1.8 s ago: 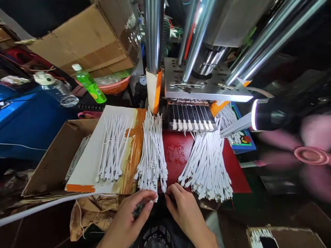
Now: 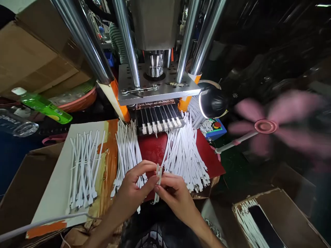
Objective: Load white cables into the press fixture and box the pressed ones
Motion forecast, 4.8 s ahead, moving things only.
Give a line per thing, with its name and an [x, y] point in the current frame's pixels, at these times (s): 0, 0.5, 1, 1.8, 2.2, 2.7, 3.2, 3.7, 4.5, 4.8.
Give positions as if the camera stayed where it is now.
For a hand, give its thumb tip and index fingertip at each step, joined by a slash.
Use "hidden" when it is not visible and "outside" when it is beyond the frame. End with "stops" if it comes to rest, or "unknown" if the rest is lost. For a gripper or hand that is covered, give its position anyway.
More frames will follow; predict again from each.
white flat cable: [157, 179] [149, 174] [144, 118] [141, 114] [141, 116] stops
white flat cable: [160, 179] [152, 174] [147, 117] [146, 114] [146, 115] stops
white flat cable: hidden hidden hidden hidden hidden hidden hidden [151, 184] [149, 179] [158, 179]
white flat cable: hidden hidden hidden hidden hidden hidden hidden [160, 181] [153, 179] [160, 179]
left hand: [157, 175]/[159, 173] [148, 157]/[149, 162] [136, 112]/[138, 110] [148, 135]/[149, 125] [145, 117]/[144, 110] [127, 150]/[121, 158] [131, 162]/[129, 173] [154, 178]/[157, 191] [156, 198]/[154, 204] [157, 182]/[158, 173]
right hand: [153, 185]/[155, 198] [150, 186]/[153, 193] [139, 115]/[149, 120] [150, 112]/[149, 112] [150, 112]/[146, 112] [172, 154]/[178, 159] [174, 152]/[176, 159] [164, 204]/[168, 210] [157, 222]/[155, 211] [154, 184]/[156, 195]

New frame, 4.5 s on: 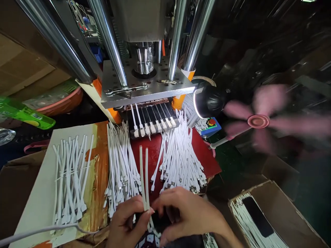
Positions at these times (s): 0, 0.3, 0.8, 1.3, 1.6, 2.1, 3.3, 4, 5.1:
white flat cable: [142, 186] [151, 187] [151, 185] [139, 175] [148, 120] [143, 111] [143, 117] [145, 114] [145, 114]
white flat cable: [147, 186] [153, 187] [155, 184] [142, 175] [153, 120] [148, 111] [149, 116] [150, 113] [150, 113]
white flat cable: hidden hidden hidden hidden hidden hidden hidden [115, 173] [157, 173]
white flat cable: hidden hidden hidden hidden hidden hidden hidden [185, 142] [163, 173]
left hand: [150, 208]/[148, 214] [151, 190]/[152, 180] [151, 178]/[155, 183] [136, 137]/[139, 139] [138, 113]/[138, 110] [148, 134]/[150, 125] [143, 110]/[145, 112] [121, 168]/[119, 179] [158, 172]/[159, 167]
right hand: [151, 239]/[150, 224] [148, 194]/[150, 205] [153, 189]/[150, 193] [146, 203]/[149, 209] [147, 124]/[158, 127] [144, 110]/[148, 112] [153, 103]/[146, 101] [182, 151]/[182, 157] [158, 175]/[160, 186]

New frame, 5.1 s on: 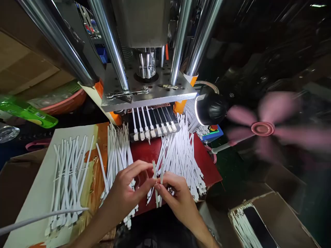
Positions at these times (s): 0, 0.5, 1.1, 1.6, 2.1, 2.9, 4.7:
white flat cable: [155, 180] [152, 188] [159, 120] [156, 114] [155, 112] [156, 118] [156, 118]
white flat cable: [161, 180] [158, 188] [163, 119] [161, 115] [161, 113] [161, 117] [161, 117]
left hand: [155, 180]/[157, 174] [155, 169]/[156, 175] [149, 113]/[149, 111] [157, 133]/[160, 126] [163, 130]/[161, 118] [139, 137]/[135, 142] unknown
right hand: [155, 183]/[157, 194] [151, 183]/[151, 189] [157, 116]/[165, 122] [156, 110]/[158, 113] [168, 120]/[161, 116] [175, 134]/[174, 134] [170, 179]/[162, 184]

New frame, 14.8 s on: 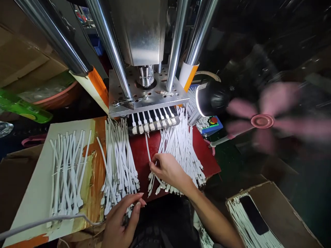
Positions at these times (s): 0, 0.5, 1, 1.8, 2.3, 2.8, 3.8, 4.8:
white flat cable: [149, 160] [139, 177] [117, 167] hidden hidden hidden hidden hidden
white flat cable: hidden hidden hidden [157, 154] [156, 193] [174, 189] hidden hidden
left hand: [138, 204]/[142, 197] [136, 197]/[138, 194] unknown
right hand: [151, 162]/[154, 169] [139, 179]/[141, 184] [111, 177]/[114, 171] [200, 145]/[196, 146] [163, 213]/[156, 209] [179, 175]/[174, 182] [183, 165]/[184, 168] [184, 162]/[183, 163]

